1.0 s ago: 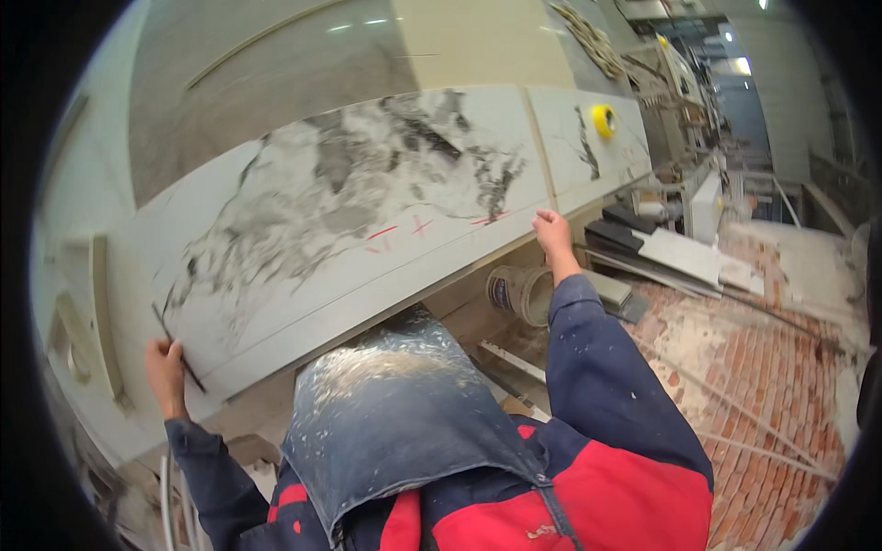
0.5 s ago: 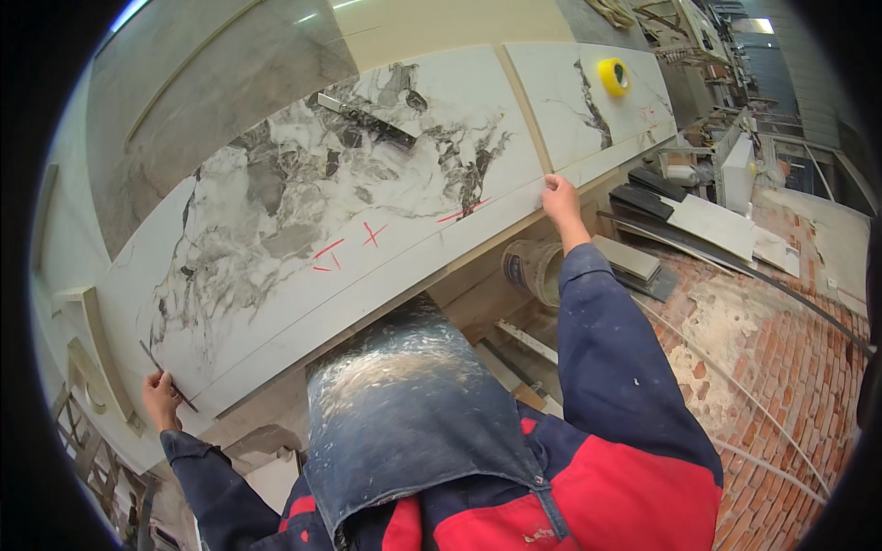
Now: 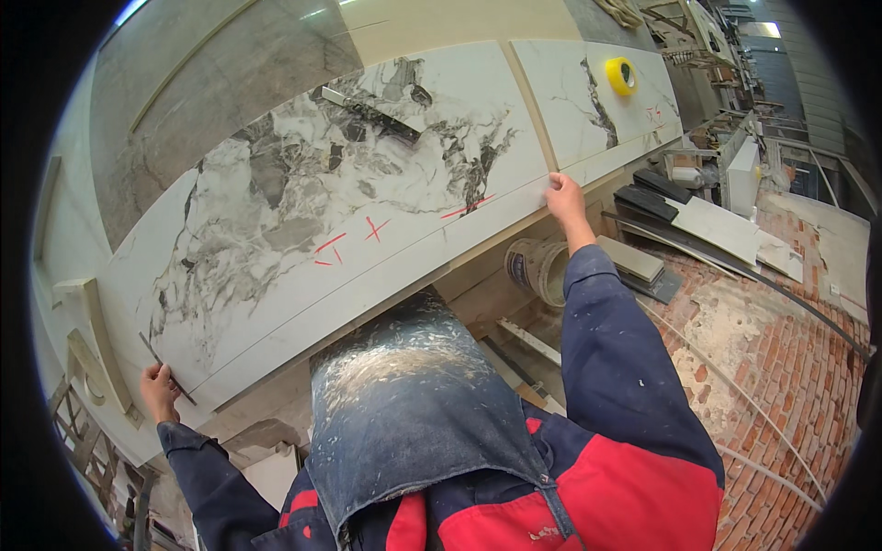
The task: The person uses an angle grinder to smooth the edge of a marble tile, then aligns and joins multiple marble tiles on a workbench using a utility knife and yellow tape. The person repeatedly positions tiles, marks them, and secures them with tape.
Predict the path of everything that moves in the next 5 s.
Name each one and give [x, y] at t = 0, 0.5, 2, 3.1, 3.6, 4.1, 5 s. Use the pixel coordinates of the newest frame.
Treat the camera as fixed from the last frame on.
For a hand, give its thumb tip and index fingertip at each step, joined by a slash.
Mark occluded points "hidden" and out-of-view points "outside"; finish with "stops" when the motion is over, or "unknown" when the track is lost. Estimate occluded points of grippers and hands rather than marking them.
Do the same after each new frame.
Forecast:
yellow tape roll: [620, 77] [620, 77] [620, 77] [511, 280] [392, 358] [348, 397] [568, 190]
thin dark metal strip: [167, 368] [110, 295] stops
left hand: [165, 365]/[164, 365] [175, 374]/[175, 372] [233, 358]/[229, 351] [411, 301]/[392, 282] [324, 339]/[331, 317] [329, 392]/[335, 373] [187, 391]/[190, 391]
right hand: [547, 190]/[551, 175] [559, 191]/[569, 175] [605, 127]/[610, 113] [534, 285]/[510, 267] [424, 372]/[420, 344] [381, 405]/[379, 374] [557, 190]/[584, 180]

